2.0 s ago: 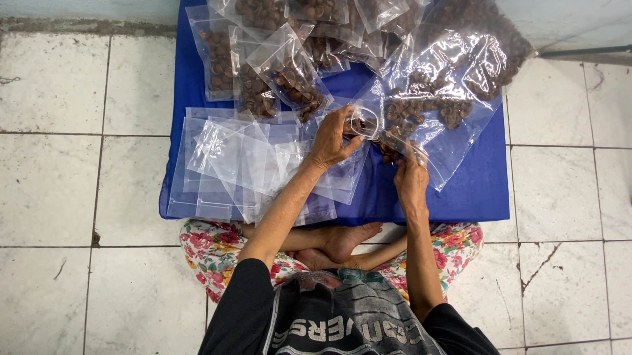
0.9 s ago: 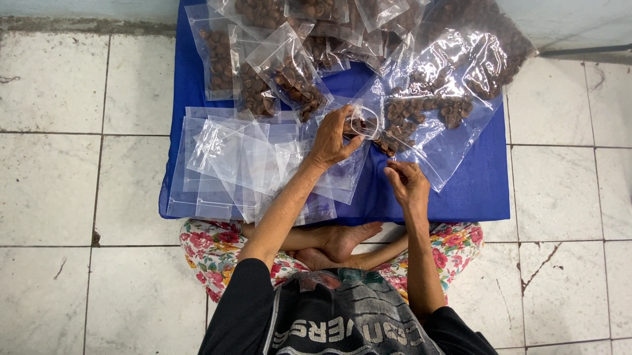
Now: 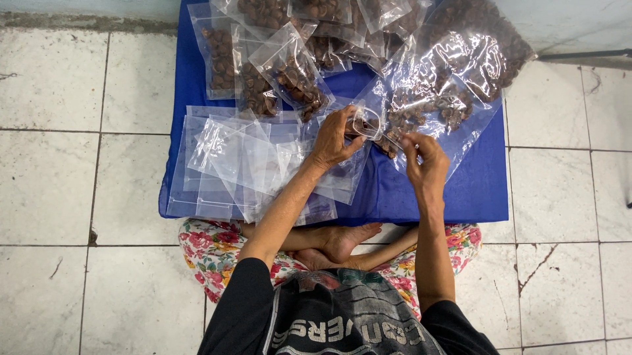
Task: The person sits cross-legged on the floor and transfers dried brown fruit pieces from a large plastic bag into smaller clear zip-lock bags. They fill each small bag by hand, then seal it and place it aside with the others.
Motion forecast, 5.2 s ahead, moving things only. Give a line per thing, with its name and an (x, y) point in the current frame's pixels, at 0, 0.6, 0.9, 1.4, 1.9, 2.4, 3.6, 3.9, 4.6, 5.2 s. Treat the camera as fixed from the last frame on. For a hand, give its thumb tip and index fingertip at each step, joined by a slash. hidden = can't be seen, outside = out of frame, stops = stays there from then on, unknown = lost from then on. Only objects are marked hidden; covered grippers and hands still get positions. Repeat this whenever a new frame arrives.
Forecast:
small clear zip-lock bag with dried fruit: (361, 125) (365, 128) (384, 115) (385, 99) (391, 100) (376, 113) (331, 188) (368, 127) (383, 136) (374, 136)
left hand: (364, 139)/(356, 110) (378, 143)/(367, 98) (333, 95)/(328, 73) (345, 98)/(341, 79) (369, 111)/(369, 97) (363, 119)/(364, 101) unknown
right hand: (406, 143)/(406, 136) (381, 134)/(385, 133) (416, 112)/(422, 114) (421, 103)/(424, 110) (425, 93)/(427, 96) (393, 122)/(393, 115) (349, 183)/(342, 182) (393, 129)/(385, 120) (395, 117)/(394, 126) (402, 125)/(400, 120)

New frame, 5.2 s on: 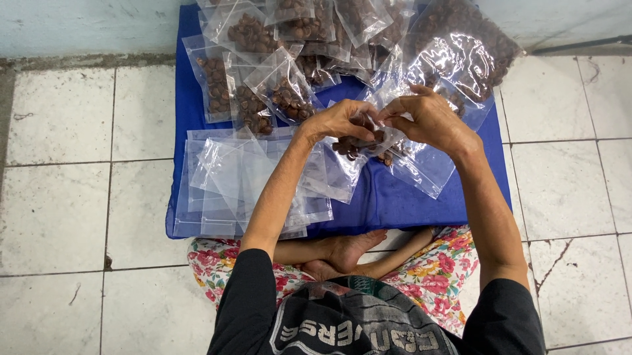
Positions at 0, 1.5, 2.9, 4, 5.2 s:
small clear zip-lock bag with dried fruit: (359, 136) (358, 111) (351, 134) (349, 133) (347, 130)
left hand: (374, 143)/(381, 124) (367, 118)/(366, 102) (352, 151)/(355, 132) stops
right hand: (384, 124)/(382, 119) (382, 125)/(379, 115) (393, 170)/(395, 152) (380, 160)/(383, 145) (376, 163)/(382, 155)

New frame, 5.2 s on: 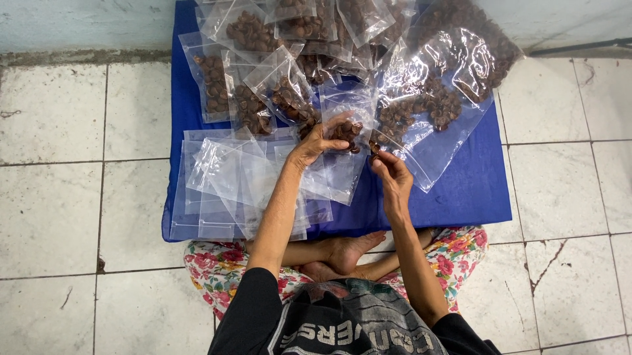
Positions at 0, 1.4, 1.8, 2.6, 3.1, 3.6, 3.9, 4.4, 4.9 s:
dried brown fruit piece: (375, 148) (365, 93) (366, 93) hidden hidden hidden hidden hidden hidden
right hand: (375, 162)/(381, 153) (369, 98)/(354, 90) (373, 93)/(353, 91) (380, 93)/(360, 82) (383, 178)/(379, 161) (389, 162)/(387, 141) (379, 158)/(383, 146) (381, 156)/(384, 154) (398, 114)/(399, 111)

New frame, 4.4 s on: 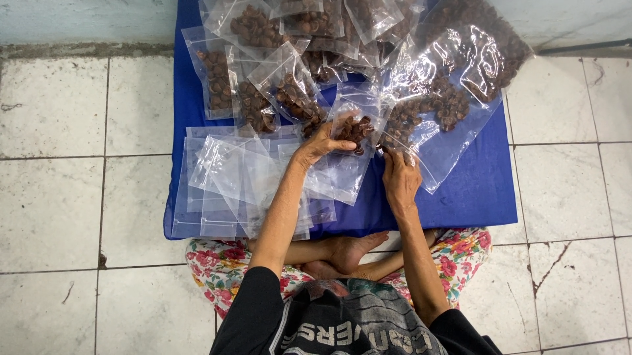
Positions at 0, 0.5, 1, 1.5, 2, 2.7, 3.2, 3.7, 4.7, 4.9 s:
dried brown fruit piece: hidden (402, 105) (367, 98) hidden hidden hidden hidden hidden hidden hidden
dried brown fruit piece: hidden (381, 166) (381, 166) (381, 166) (381, 166) (390, 162) (403, 89) (393, 94) (374, 104) (366, 121)
right hand: (386, 154)/(388, 152) (404, 112)/(406, 108) (371, 92)/(372, 100) (376, 91)/(369, 83) (385, 172)/(390, 159) (388, 167)/(392, 156) (406, 93)/(401, 78) (387, 92)/(371, 90) (378, 98)/(366, 91) (378, 100)/(365, 93)

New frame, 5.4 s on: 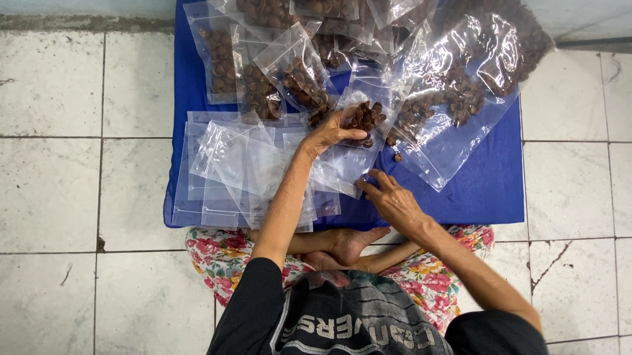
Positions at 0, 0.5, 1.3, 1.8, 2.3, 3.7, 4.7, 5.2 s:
dried brown fruit piece: (398, 157) (398, 157) (398, 157) (398, 157) (398, 157) hidden (398, 87) (371, 104)
left hand: (371, 135)/(373, 115) (368, 141)/(373, 111) (371, 150)/(377, 124) (370, 148)/(376, 123) (370, 142)/(375, 114) (370, 141)/(375, 112) (369, 148)/(375, 121) (369, 148)/(377, 118)
right hand: (367, 197)/(359, 184) (416, 98)/(412, 94) (397, 88)/(384, 85) (387, 97)/(363, 67) (410, 120)/(408, 107) (395, 149)/(391, 138) (399, 91)/(390, 85) (403, 90)/(389, 82)

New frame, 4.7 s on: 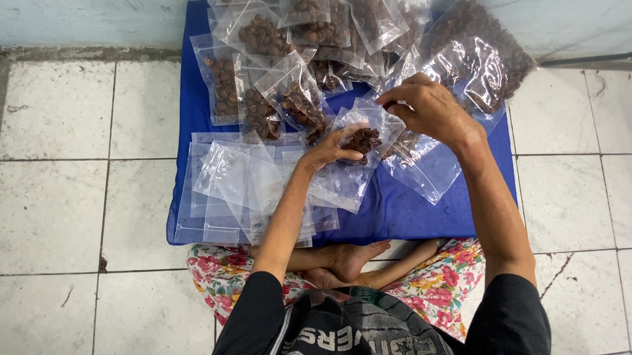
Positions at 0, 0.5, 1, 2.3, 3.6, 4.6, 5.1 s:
dried brown fruit piece: (389, 106) (366, 121) hidden hidden hidden hidden hidden
dried brown fruit piece: hidden hidden hidden hidden (412, 142) (391, 104) hidden
right hand: (390, 109)/(381, 104) (393, 108)/(381, 101) (407, 123)/(401, 109) (399, 159)/(390, 151) (412, 145)/(410, 135) (393, 106)/(386, 100) (382, 103)/(370, 93)

